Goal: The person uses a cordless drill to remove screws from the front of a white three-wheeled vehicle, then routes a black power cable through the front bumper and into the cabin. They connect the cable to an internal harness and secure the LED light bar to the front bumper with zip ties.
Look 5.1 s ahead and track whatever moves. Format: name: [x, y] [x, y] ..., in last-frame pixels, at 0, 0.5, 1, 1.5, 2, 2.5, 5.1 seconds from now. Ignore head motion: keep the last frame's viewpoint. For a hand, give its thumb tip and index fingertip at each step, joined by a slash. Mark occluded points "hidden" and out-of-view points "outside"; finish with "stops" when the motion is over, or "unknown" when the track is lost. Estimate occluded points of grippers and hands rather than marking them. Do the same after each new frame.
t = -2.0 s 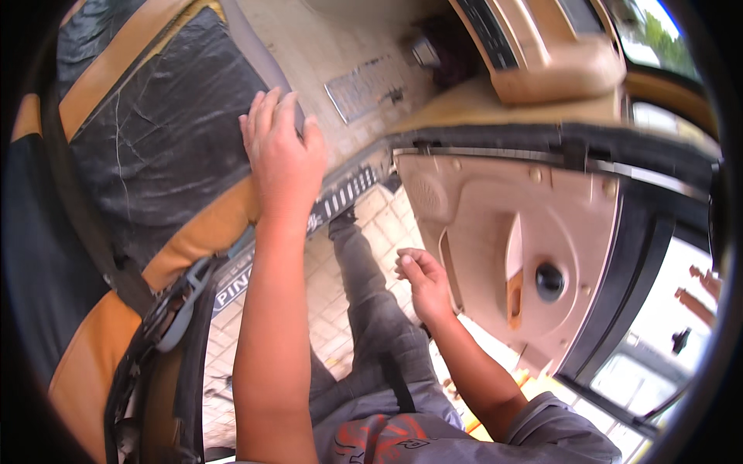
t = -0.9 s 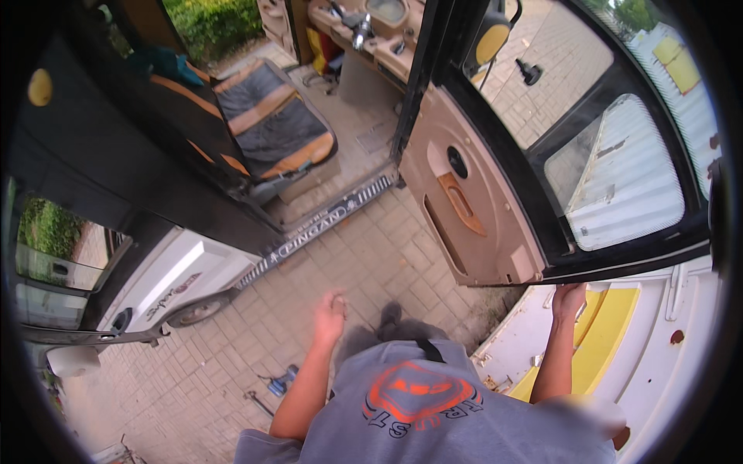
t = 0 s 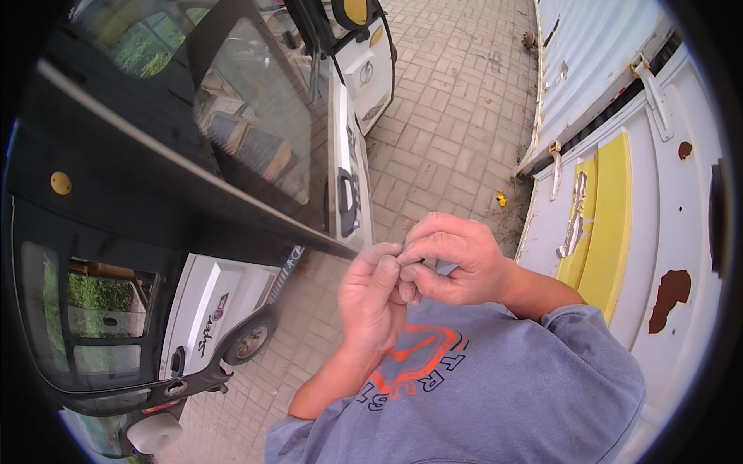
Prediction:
vehicle door with window and tan inner panel: [308, 151] [255, 180] [255, 180] [255, 180] [255, 180] hidden hidden
left hand: [386, 261]/[397, 245] [471, 93]/[471, 93] [471, 23]/[474, 27] outside outside outside [388, 52]/[385, 60]
right hand: [413, 263]/[408, 257] [488, 94]/[491, 87] [479, 24]/[486, 22] outside outside outside [359, 49]/[356, 50]

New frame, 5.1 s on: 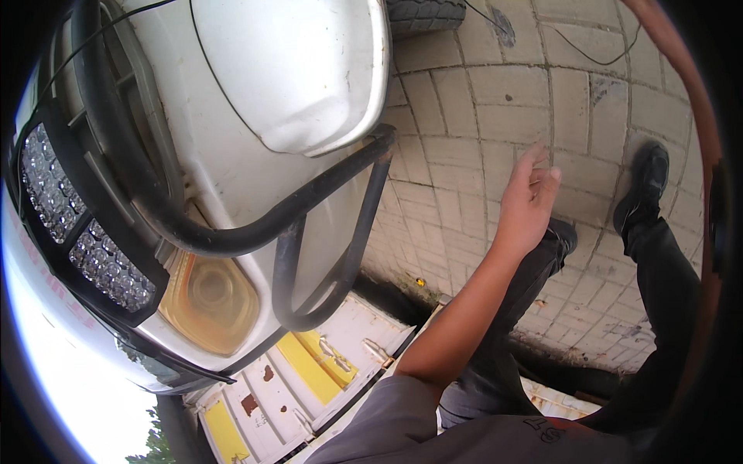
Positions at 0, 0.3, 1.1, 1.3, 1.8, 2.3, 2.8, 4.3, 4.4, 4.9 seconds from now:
black power cable: [157, 5] [157, 5] outside [455, 172] [373, 234] [340, 295] [346, 325] [318, 324] [311, 321] [307, 281]
left hand: [553, 174]/[535, 150] [511, 171]/[498, 144] [401, 179]/[385, 158] [325, 216]/[335, 207] [319, 253]/[322, 239] [337, 244]/[337, 228] [341, 243]/[343, 226] [345, 252]/[346, 235] stops
right hand: outside outside [397, 137]/[391, 135] [338, 196]/[332, 194] [208, 175]/[205, 164] [211, 184]/[202, 185] [210, 184]/[202, 187] [197, 190]/[202, 184] [198, 189]/[206, 180] [191, 189]/[206, 177]

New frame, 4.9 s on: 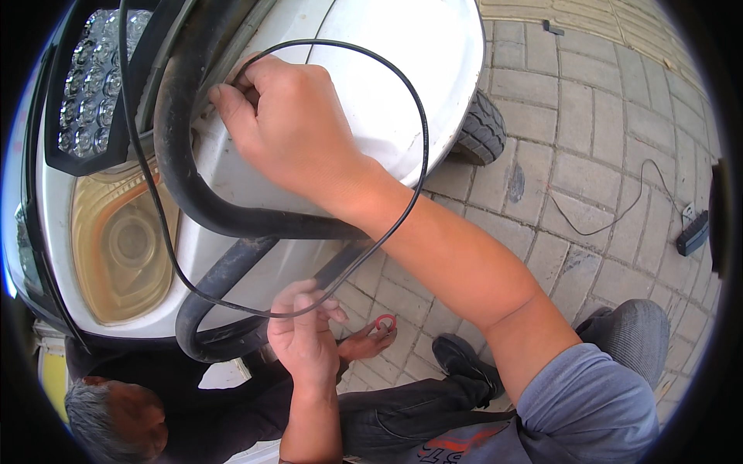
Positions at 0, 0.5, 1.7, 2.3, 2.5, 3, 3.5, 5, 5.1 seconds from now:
black power cable: [221, 303] [190, 316] [190, 339] [271, 309] [260, 318] [239, 335] [259, 319] [286, 339] [278, 340]
left hand: [299, 295]/[307, 279] [299, 298]/[308, 281] [298, 300]/[306, 285] [296, 301]/[306, 287] [297, 301]/[307, 287] [305, 299]/[313, 286] [316, 285]/[325, 273] [310, 291]/[319, 278] [310, 292]/[318, 278]
right hand: [224, 100]/[244, 107] [229, 125]/[232, 124] [224, 122]/[239, 119] [222, 123]/[230, 122] [223, 117]/[225, 114] [219, 123]/[226, 121] [216, 129]/[231, 131] [214, 138]/[219, 137] [215, 137]/[219, 136]

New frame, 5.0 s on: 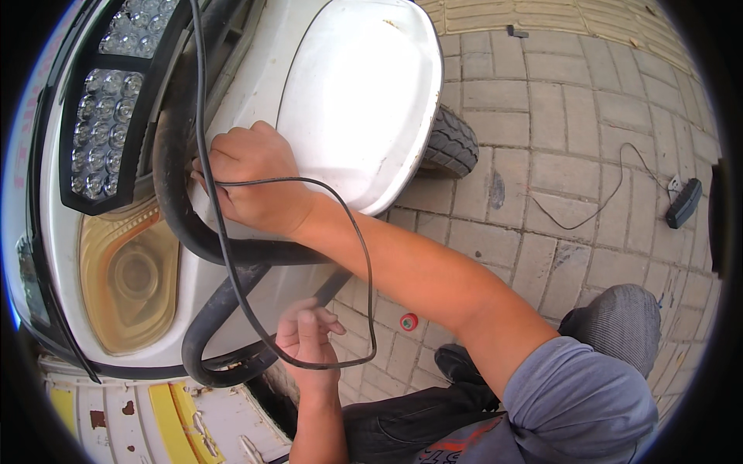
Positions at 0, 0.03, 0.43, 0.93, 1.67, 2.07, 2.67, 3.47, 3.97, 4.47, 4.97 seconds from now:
black power cable: [284, 356] [276, 357] [295, 327] [285, 334] [448, 255] [355, 248] [369, 253] [429, 262] [447, 298] [436, 306] [486, 263]
right hand: [205, 178]/[209, 176] [205, 177]/[209, 176] [214, 175]/[215, 169] [211, 169]/[218, 168] [219, 170]/[214, 166] [217, 128]/[239, 157] [207, 169]/[214, 164] [263, 175]/[269, 178] [304, 279]/[305, 282] [306, 281]/[301, 280] [307, 302]/[302, 301]

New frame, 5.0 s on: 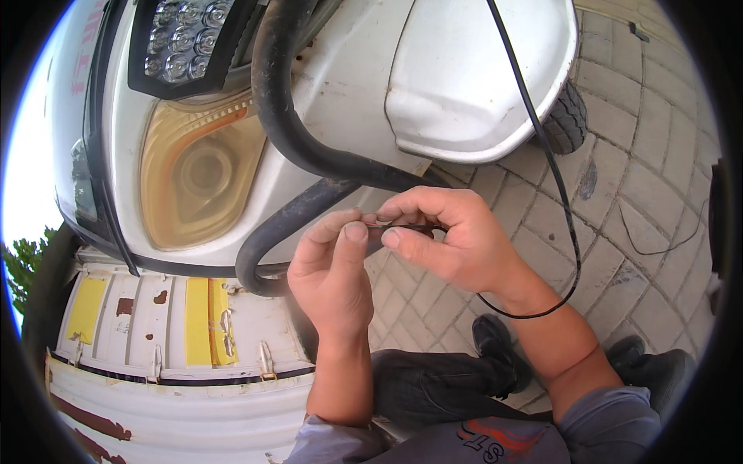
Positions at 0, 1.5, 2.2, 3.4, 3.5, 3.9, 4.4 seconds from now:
black power cable: [577, 255] [609, 246] [614, 238] [512, 236] [549, 236] [554, 241] [476, 240]
left hand: [352, 233]/[350, 213] [382, 250]/[384, 235] [378, 233]/[380, 191] [315, 81]/[336, 59] [316, 76]/[335, 59] [310, 69]/[330, 53] [322, 91]/[339, 69]
right hand: [392, 234]/[385, 232] [413, 248]/[415, 256] [403, 218]/[398, 220] [387, 91]/[381, 94] [390, 94]/[387, 99] [399, 96]/[398, 106] [383, 97]/[382, 92]

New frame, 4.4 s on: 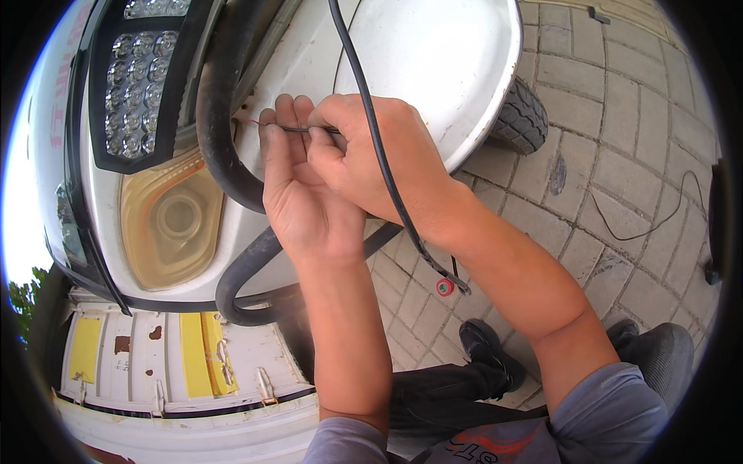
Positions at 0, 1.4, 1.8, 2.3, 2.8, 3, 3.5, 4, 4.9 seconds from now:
black power cable: [430, 259] [385, 274] [403, 280] [444, 252] [552, 194] [563, 195] [530, 229] [453, 232] [450, 220]
left hand: [269, 133]/[282, 109] [263, 157]/[290, 119] [256, 163]/[285, 123] [256, 160]/[281, 110] [262, 172]/[293, 123] [272, 238]/[301, 186] [317, 285]/[334, 249] [310, 297]/[328, 258] [307, 289]/[328, 251]
right hand: [322, 134]/[322, 128] [293, 138]/[309, 142] [283, 138]/[306, 138] [279, 112]/[301, 115] [273, 104]/[302, 118] [281, 111]/[295, 113] [270, 116]/[287, 114] [269, 111]/[277, 106] [264, 117]/[273, 114]

